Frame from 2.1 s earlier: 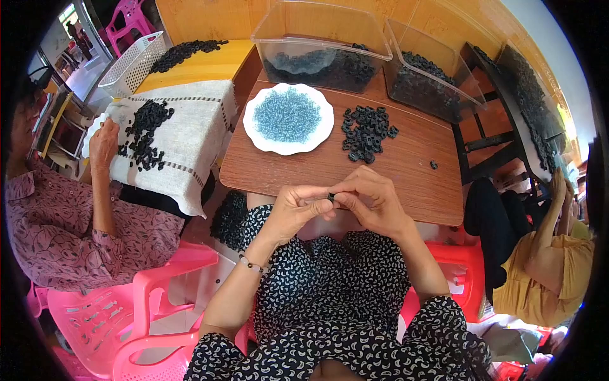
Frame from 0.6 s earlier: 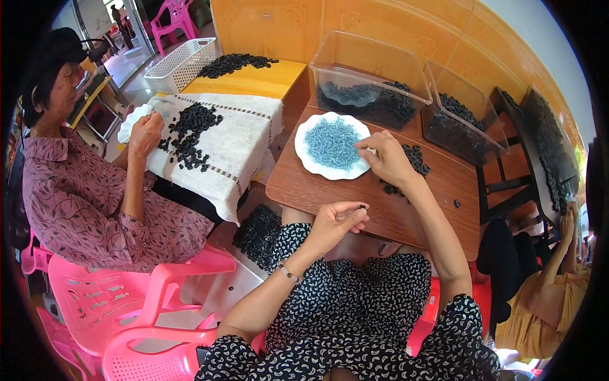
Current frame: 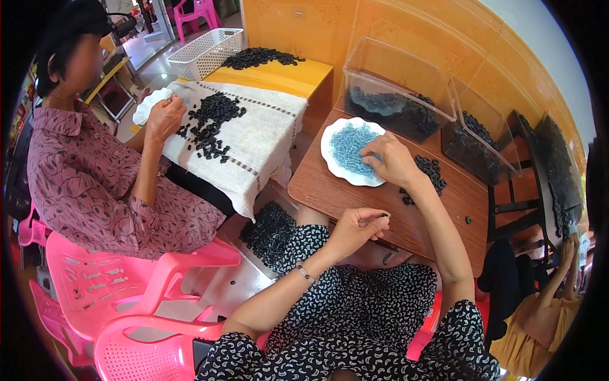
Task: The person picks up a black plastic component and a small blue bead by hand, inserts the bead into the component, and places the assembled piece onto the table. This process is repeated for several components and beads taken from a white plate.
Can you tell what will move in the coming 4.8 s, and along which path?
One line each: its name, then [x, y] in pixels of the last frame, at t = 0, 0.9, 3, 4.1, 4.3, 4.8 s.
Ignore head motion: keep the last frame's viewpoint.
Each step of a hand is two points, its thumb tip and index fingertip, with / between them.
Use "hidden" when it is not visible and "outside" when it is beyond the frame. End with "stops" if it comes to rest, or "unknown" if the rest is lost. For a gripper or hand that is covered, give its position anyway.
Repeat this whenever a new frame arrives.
left hand: [386, 220]/[389, 215] [389, 221]/[393, 217] [355, 191]/[357, 189] [353, 188]/[358, 199] [349, 184]/[356, 201] [365, 198]/[360, 205]
right hand: [368, 162]/[366, 155] [377, 139]/[378, 138] [365, 183]/[361, 183] [362, 183]/[363, 194] [362, 183]/[365, 195] [371, 192]/[378, 203]

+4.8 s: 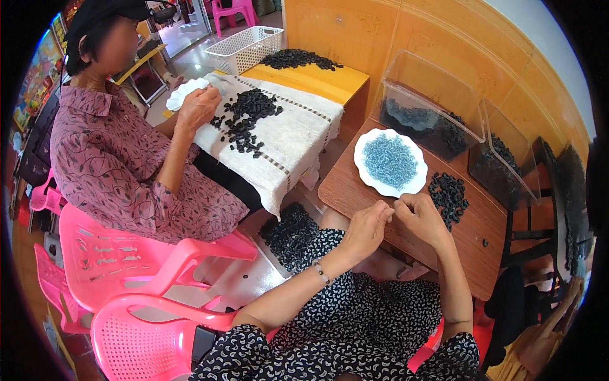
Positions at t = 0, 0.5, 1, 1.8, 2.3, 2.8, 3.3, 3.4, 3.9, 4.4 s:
black plastic component: hidden hidden [383, 224] [387, 229] [401, 225] [402, 229] [401, 234] [402, 234] [403, 240] [403, 243]
left hand: [391, 208]/[385, 215] [388, 203]/[388, 219] [387, 203]/[388, 222] [384, 204]/[403, 227] [404, 231]/[405, 205] [401, 237]/[407, 216] [399, 239]/[409, 211] [399, 240]/[409, 213] [399, 247]/[407, 229] [400, 253]/[405, 234]
right hand: [397, 204]/[402, 215] [398, 208]/[401, 216] [410, 168]/[413, 161] [409, 223]/[410, 220] [422, 227]/[425, 222] [414, 233]/[419, 226] [410, 238]/[411, 229] [409, 240]/[411, 230] [408, 246]/[412, 238] [410, 247]/[411, 238]

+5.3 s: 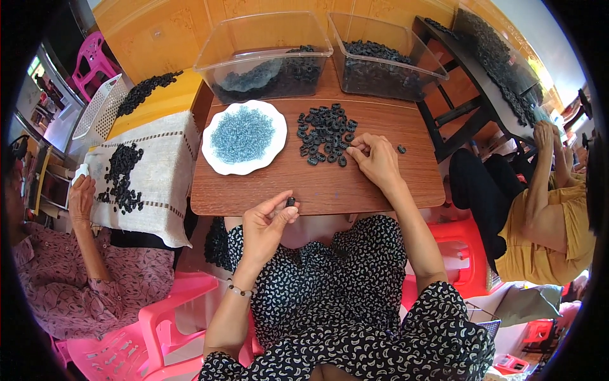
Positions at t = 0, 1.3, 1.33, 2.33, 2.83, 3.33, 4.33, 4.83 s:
black plastic component: [290, 202] [304, 210] [304, 211] [307, 215] [309, 216] [311, 218] [305, 213] [306, 216]
black plastic component: [349, 147] [311, 210] [312, 210] [311, 212] [312, 213] [318, 215] [312, 209] [310, 207]
left hand: [295, 209]/[292, 192] [303, 216]/[306, 199] [303, 216]/[306, 200] [301, 221]/[309, 204] [305, 219]/[312, 205] [312, 223]/[316, 206] [309, 220]/[306, 203] [311, 222]/[306, 203]
right hand: [351, 149]/[357, 144] [320, 211]/[321, 208] [319, 211]/[321, 208] [316, 213]/[319, 213] [318, 215]/[320, 216] [321, 216]/[305, 209] [317, 202]/[297, 207] [309, 211]/[313, 207]

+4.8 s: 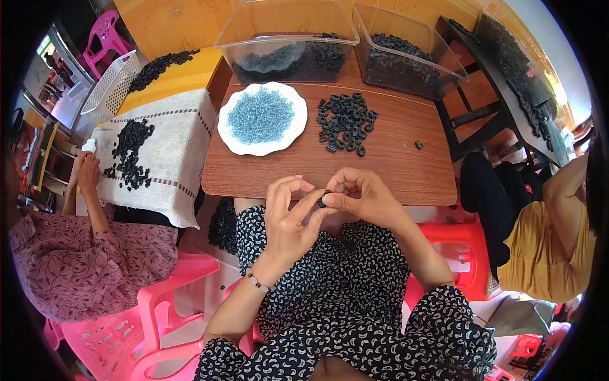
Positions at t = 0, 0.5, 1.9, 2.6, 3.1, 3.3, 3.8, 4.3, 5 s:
black plastic component: hidden hidden [338, 175] [295, 180] [287, 176] [287, 174] [284, 170] [290, 176] [308, 191]
small blue bead: hidden hidden hidden hidden hidden hidden [275, 106] [292, 153] hidden
left hand: [326, 209]/[323, 190] [319, 199]/[321, 191] [323, 200]/[320, 180] [295, 182]/[301, 172] [292, 177]/[294, 164] [290, 177]/[295, 163] [286, 174]/[288, 161] [300, 184]/[292, 167] [312, 196]/[306, 179]
right hand: [326, 198]/[329, 194] [395, 59]/[402, 60] [340, 182]/[337, 169] [309, 183]/[304, 173] [277, 122]/[276, 113] [275, 123]/[272, 116] [279, 110]/[278, 108] [295, 146]/[289, 146] [318, 196]/[308, 181]

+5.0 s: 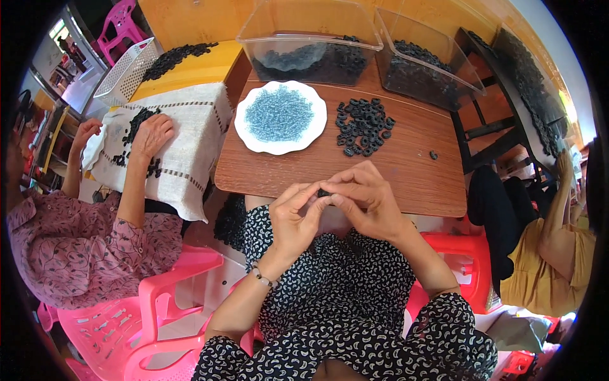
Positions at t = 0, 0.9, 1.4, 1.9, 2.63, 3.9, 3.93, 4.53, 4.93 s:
black plastic component: [324, 193] [322, 191] [324, 193] [324, 191] [322, 191] [324, 195] [324, 195] [326, 198] [333, 201]
black plastic component: hidden hidden hidden hidden [329, 182] [327, 191] [327, 191] [330, 196] [337, 198]
left hand: [327, 198]/[322, 180] [329, 199]/[324, 181] [332, 200]/[326, 182] [331, 199]/[326, 182] [329, 198]/[326, 179] [317, 202]/[322, 184] [318, 203]/[323, 184] [320, 203]/[326, 188] [329, 205]/[333, 189]
right hand: [334, 198]/[325, 184] [365, 156]/[364, 146] [346, 144]/[347, 139] [340, 141]/[344, 138] [335, 180]/[329, 175] [334, 192]/[334, 186] [333, 192]/[334, 187] [337, 200]/[341, 195] [341, 199]/[345, 196]

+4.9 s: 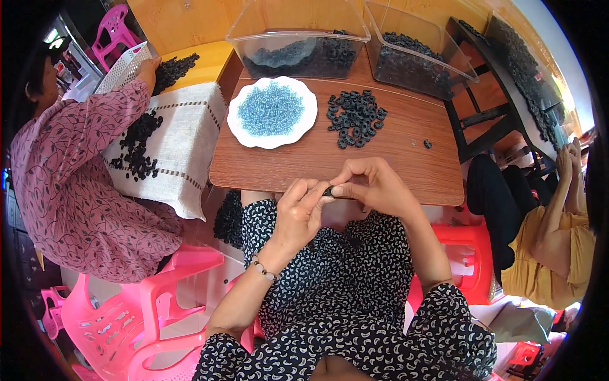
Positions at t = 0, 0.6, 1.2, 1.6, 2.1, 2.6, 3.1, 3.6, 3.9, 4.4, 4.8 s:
black plastic component: [327, 192] [337, 197] [327, 192] [325, 189] [336, 181] hidden hidden hidden hidden hidden hidden
black plastic component: [331, 190] [342, 194] [332, 190] [326, 181] [338, 173] hidden hidden hidden hidden hidden hidden
black plastic component: hidden hidden hidden hidden hidden hidden hidden hidden [355, 102] [327, 164] [318, 177]
left hand: [324, 196]/[327, 181] [325, 202]/[338, 183] [324, 199]/[331, 178] [333, 201]/[321, 179] [334, 200]/[326, 180] [327, 191]/[324, 188] [324, 195]/[318, 200] [326, 195]/[320, 200] [326, 195]/[319, 200] [319, 180]/[316, 164] [317, 181]/[321, 168]
right hand: [335, 190]/[339, 186] [344, 195]/[320, 193] [336, 187]/[316, 190] [344, 164]/[335, 179] [339, 175]/[341, 176] [420, 31]/[422, 40] [387, 72]/[386, 72] [358, 103]/[360, 95] [356, 106]/[359, 99] [332, 167]/[331, 157] [324, 178]/[321, 169]

